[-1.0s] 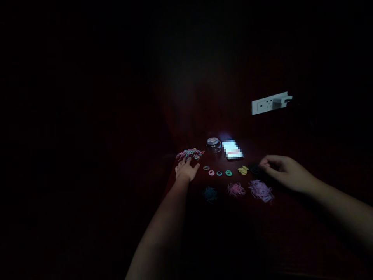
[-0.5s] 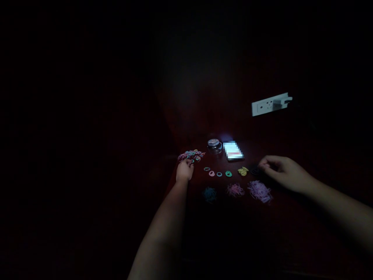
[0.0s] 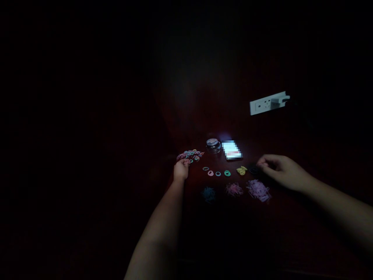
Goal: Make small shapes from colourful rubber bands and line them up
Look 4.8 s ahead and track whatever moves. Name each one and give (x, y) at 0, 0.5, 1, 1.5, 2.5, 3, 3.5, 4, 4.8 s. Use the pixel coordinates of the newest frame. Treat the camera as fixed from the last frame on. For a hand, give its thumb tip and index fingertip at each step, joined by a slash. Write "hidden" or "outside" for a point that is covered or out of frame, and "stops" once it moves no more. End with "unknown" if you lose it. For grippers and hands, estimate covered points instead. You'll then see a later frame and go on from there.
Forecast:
thin purple rubber band: (186, 163) (188, 162) (220, 164) (231, 173) (234, 174) (257, 183) hidden hidden hidden
thin pink rubber band: (186, 163) (188, 162) (219, 164) (230, 174) (230, 175) (234, 175) (236, 178) (240, 182) (240, 180)
left hand: (188, 162)/(190, 162) (190, 162)/(190, 162) (217, 164)/(217, 163) (229, 175)/(230, 174) (231, 175)/(230, 173) (233, 178)/(231, 176) (236, 180)/(233, 177) (241, 186)/(237, 183) (237, 183)/(238, 182)
right hand: (257, 166)/(261, 170) (257, 166)/(260, 170) (245, 171)/(241, 166) (232, 175)/(231, 174) (239, 173)/(237, 174) (260, 184)/(260, 184) (259, 179)/(256, 178) (241, 183)/(238, 181) (243, 179)/(242, 180)

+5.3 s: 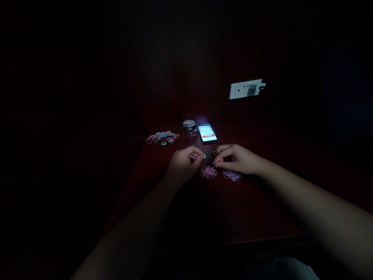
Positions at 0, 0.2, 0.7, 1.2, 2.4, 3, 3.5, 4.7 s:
green hair tie: (163, 143) (163, 143) (163, 143) (163, 143) hidden hidden (172, 156) hidden
left hand: (202, 157)/(203, 157) (202, 157)/(203, 158) (201, 162)/(205, 162) (204, 171)/(210, 170) (172, 148)/(171, 143) (169, 142)/(171, 141) (167, 148)/(166, 149) (180, 157)/(183, 155)
right hand: (216, 167)/(213, 167) (215, 169)/(210, 169) (218, 163)/(214, 163) (215, 172)/(213, 172) (216, 156)/(216, 160) (216, 154)/(217, 158) stops

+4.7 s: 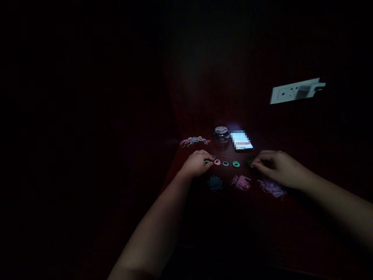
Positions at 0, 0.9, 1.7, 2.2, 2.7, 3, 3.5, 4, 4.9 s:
thin teal rubber band: hidden hidden hidden (208, 160) (239, 168) (240, 168) (239, 170) (238, 166) (215, 171)
left hand: (211, 163)/(214, 161) (209, 161)/(212, 160) (205, 164)/(206, 162) (206, 162)/(207, 161) (238, 168)/(233, 167) (237, 170)/(237, 167) (237, 171)/(236, 169) (228, 163)/(228, 162) (216, 168)/(211, 165)
right hand: (252, 165)/(253, 168) (253, 165)/(253, 169) (253, 165)/(253, 169) (253, 165)/(254, 168) (241, 171)/(240, 171) (244, 170)/(243, 173) (243, 171)/(243, 173) (247, 169)/(249, 172) (233, 170)/(234, 173)

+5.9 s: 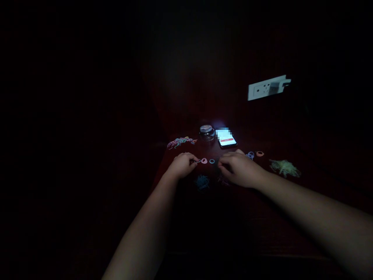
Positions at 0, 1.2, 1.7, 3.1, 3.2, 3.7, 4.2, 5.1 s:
left hand: (196, 164)/(199, 162) (188, 160)/(188, 162) (216, 163)/(215, 164) (181, 158)/(179, 159) (181, 159)/(180, 160) (178, 159)/(177, 159) (177, 158)/(177, 158) (180, 158)/(180, 157)
right hand: (221, 167)/(222, 171) (232, 146)/(226, 148) (220, 163)/(219, 164) (229, 164)/(226, 166) stops

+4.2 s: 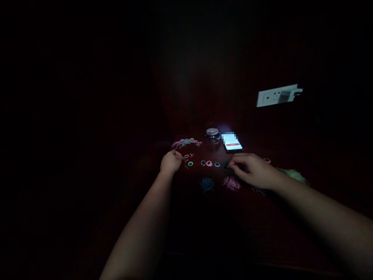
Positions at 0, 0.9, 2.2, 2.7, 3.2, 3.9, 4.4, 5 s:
left hand: (181, 158)/(181, 158) (185, 159)/(184, 158) (188, 152)/(186, 155) (195, 154)/(188, 150) (195, 149)/(193, 152) (222, 164)/(221, 165) (227, 167)/(226, 169) (226, 165)/(224, 166)
right hand: (233, 169)/(232, 172) (233, 169)/(231, 173) (231, 169)/(232, 174) (231, 168)/(233, 174) (231, 166)/(231, 170) (228, 163)/(222, 156) (227, 164)/(223, 165) (228, 163)/(227, 167)

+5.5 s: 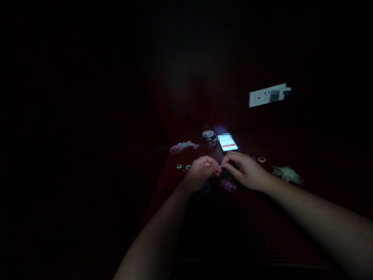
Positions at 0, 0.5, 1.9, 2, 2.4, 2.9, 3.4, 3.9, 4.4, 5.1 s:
thin purple rubber band: (221, 166) (220, 166) (221, 165) (221, 166) (222, 164) (221, 166) (221, 164) (256, 174) (255, 178) hidden
left hand: (220, 166)/(218, 167) (216, 165)/(215, 166) (223, 169)/(221, 163) (223, 169)/(220, 162) (222, 168)/(221, 162) (221, 165)/(217, 161) (217, 161)/(216, 159) (214, 162)/(213, 161) (213, 164)/(213, 163) (214, 167)/(215, 166)
right hand: (224, 165)/(223, 169) (225, 163)/(225, 167) (223, 166)/(222, 168) (223, 166)/(222, 168) (222, 165)/(220, 161) (223, 164)/(223, 167) (226, 163)/(226, 166) (259, 172)/(261, 176) (259, 177)/(261, 180) (241, 178)/(240, 179)

